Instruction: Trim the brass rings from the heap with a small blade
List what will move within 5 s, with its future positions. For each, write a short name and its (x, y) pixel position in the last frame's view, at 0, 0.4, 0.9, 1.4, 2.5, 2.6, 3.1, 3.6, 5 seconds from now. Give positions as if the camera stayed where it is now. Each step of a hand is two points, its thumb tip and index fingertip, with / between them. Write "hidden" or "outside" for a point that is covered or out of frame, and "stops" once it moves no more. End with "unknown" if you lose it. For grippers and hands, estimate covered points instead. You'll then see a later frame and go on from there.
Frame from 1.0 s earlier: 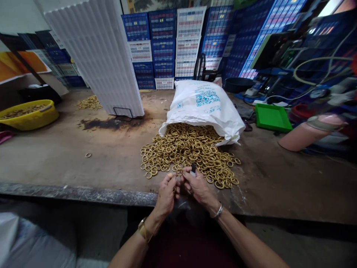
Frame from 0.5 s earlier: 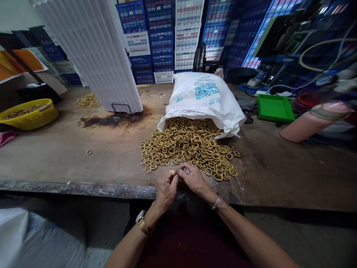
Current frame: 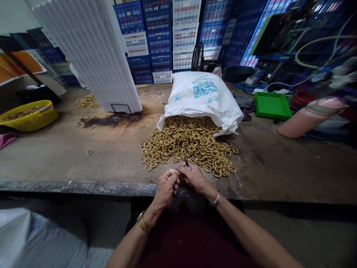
small dark blade with pale handle: (187, 165) (179, 176) (178, 173) (178, 158) (186, 167) (186, 166) (184, 167) (182, 174) (175, 158)
brass ring: hidden hidden hidden hidden (176, 171) (176, 171) (175, 173) (175, 172) (167, 180)
left hand: (177, 172)/(178, 177) (176, 172)/(176, 178) (174, 175)/(175, 181) (166, 174)/(169, 176) (175, 173)/(174, 175) (175, 173)/(175, 175) (174, 173)/(175, 180) (172, 173)/(174, 178) (166, 174)/(169, 176)
right hand: (179, 167)/(180, 170) (182, 179)/(179, 182) (182, 174)/(179, 173) (180, 160)/(180, 158) (177, 170)/(177, 173) (178, 169)/(177, 171) (176, 170)/(177, 174) (179, 176)/(178, 178) (176, 161)/(177, 160)

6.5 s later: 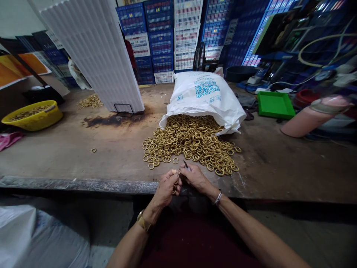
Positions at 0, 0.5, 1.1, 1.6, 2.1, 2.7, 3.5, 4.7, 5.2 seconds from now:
small dark blade with pale handle: (186, 165) (190, 164) (182, 175) (177, 161) (175, 160) (183, 166) (186, 163) (176, 162) (173, 157)
brass ring: hidden hidden hidden hidden hidden (175, 170) (179, 169) (182, 203) hidden
handful of brass rings: (174, 191) hidden hidden (169, 188) (166, 185) (172, 183) (174, 183) (171, 204) hidden
left hand: (178, 172)/(180, 177) (178, 171)/(180, 176) (178, 171)/(178, 177) (171, 173)/(173, 179) (170, 174)/(170, 172) (174, 168)/(175, 172) (176, 170)/(178, 175) (182, 205)/(180, 211) (176, 188)/(177, 187)
right hand: (179, 169)/(180, 173) (183, 165)/(182, 170) (183, 177)/(181, 181) (177, 164)/(176, 160) (175, 164)/(177, 159) (177, 167)/(180, 169) (181, 168)/(182, 171) (177, 165)/(174, 162) (172, 159)/(172, 159)

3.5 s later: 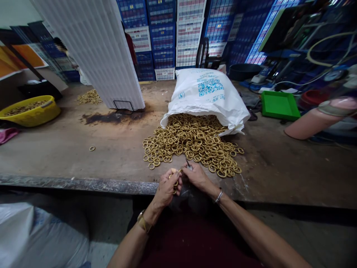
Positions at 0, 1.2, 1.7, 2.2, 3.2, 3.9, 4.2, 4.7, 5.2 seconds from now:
small dark blade with pale handle: (188, 165) (177, 163) (174, 157) (196, 155) (194, 168) (187, 178) (184, 164) (175, 155) (187, 170)
brass ring: (180, 170) (183, 206) hidden hidden hidden hidden hidden hidden hidden
handful of brass rings: (175, 185) (172, 207) hidden hidden hidden hidden hidden hidden hidden
brass ring: hidden hidden hidden (185, 160) (185, 175) (183, 174) (187, 181) (172, 179) hidden
left hand: (178, 172)/(180, 177) (184, 208)/(181, 214) (177, 188)/(178, 187) (188, 217)/(190, 221) (186, 175)/(186, 181) (183, 175)/(183, 180) (185, 182)/(186, 187) (170, 175)/(174, 176) (177, 171)/(177, 172)
right hand: (183, 169)/(183, 172) (178, 165)/(176, 163) (173, 159)/(173, 159) (187, 158)/(189, 159) (186, 170)/(187, 174) (189, 181)/(186, 184) (186, 169)/(183, 167) (178, 158)/(177, 156) (182, 170)/(182, 171)

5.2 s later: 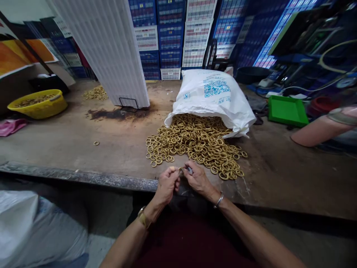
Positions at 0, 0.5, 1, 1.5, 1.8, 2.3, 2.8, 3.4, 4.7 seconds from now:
small dark blade with pale handle: (189, 170) (189, 166) (187, 172) (183, 176) (182, 176) (172, 157) (172, 157) (185, 163) (191, 159)
brass ring: (181, 172) (180, 172) (180, 171) (178, 172) (177, 172) (169, 176) hidden hidden hidden
brass ring: hidden hidden hidden hidden hidden hidden (169, 161) (178, 166) (181, 169)
left hand: (179, 169)/(179, 171) (180, 171)/(181, 177) (178, 171)/(179, 175) (177, 171)/(178, 178) (178, 172)/(177, 180) (167, 173)/(168, 179) (163, 169)/(165, 175) (178, 166)/(177, 169) (178, 167)/(178, 168)
right hand: (184, 169)/(184, 170) (181, 168)/(183, 172) (184, 173)/(183, 177) (183, 178)/(181, 181) (183, 178)/(180, 182) (171, 160)/(172, 158) (174, 160)/(173, 158) (182, 164)/(182, 167) (184, 164)/(185, 167)

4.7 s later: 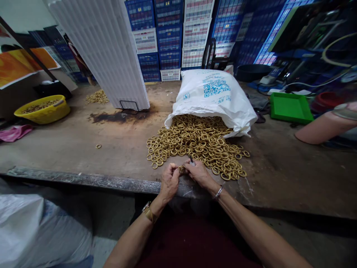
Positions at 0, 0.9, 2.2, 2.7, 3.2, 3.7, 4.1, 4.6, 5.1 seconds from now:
small dark blade with pale handle: (191, 160) (190, 168) (190, 166) (183, 173) (188, 162) (189, 167) (190, 166) (188, 163) (190, 162)
right hand: (185, 165)/(186, 168) (183, 168)/(182, 170) (185, 166)/(183, 169) (185, 175)/(182, 177) (182, 165)/(182, 174) (183, 167)/(184, 171) (183, 166)/(184, 170) (181, 167)/(183, 171) (184, 168)/(184, 171)

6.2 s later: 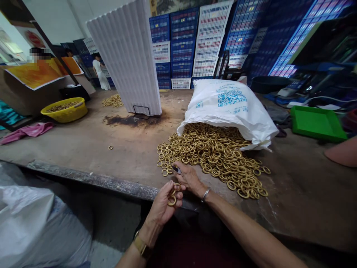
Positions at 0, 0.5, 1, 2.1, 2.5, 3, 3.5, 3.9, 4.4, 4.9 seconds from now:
small dark blade with pale handle: (177, 170) (180, 167) (206, 165) (214, 178) (214, 181) (210, 178) (209, 176) (199, 187) (198, 187) (186, 167)
handful of brass rings: (172, 199) (168, 193) hidden hidden hidden hidden hidden hidden hidden (180, 200)
brass ring: hidden hidden (196, 170) (201, 183) (204, 188) (201, 185) (200, 183) (196, 183) (194, 184) (186, 188)
left hand: (173, 182)/(176, 188) (168, 179)/(171, 184) (189, 176)/(187, 173) (198, 186)/(199, 189) (206, 188)/(205, 192) (202, 184)/(200, 188) (200, 182)/(198, 188) (198, 182)/(195, 186) (196, 184)/(194, 189) (185, 185)/(184, 189)
right hand: (175, 172)/(173, 167) (178, 168)/(178, 171) (198, 169)/(197, 170) (204, 179)/(204, 184) (204, 182)/(206, 189) (201, 180)/(202, 184) (200, 178)/(201, 184) (203, 190)/(199, 193) (201, 190)/(197, 192) (184, 169)/(186, 166)

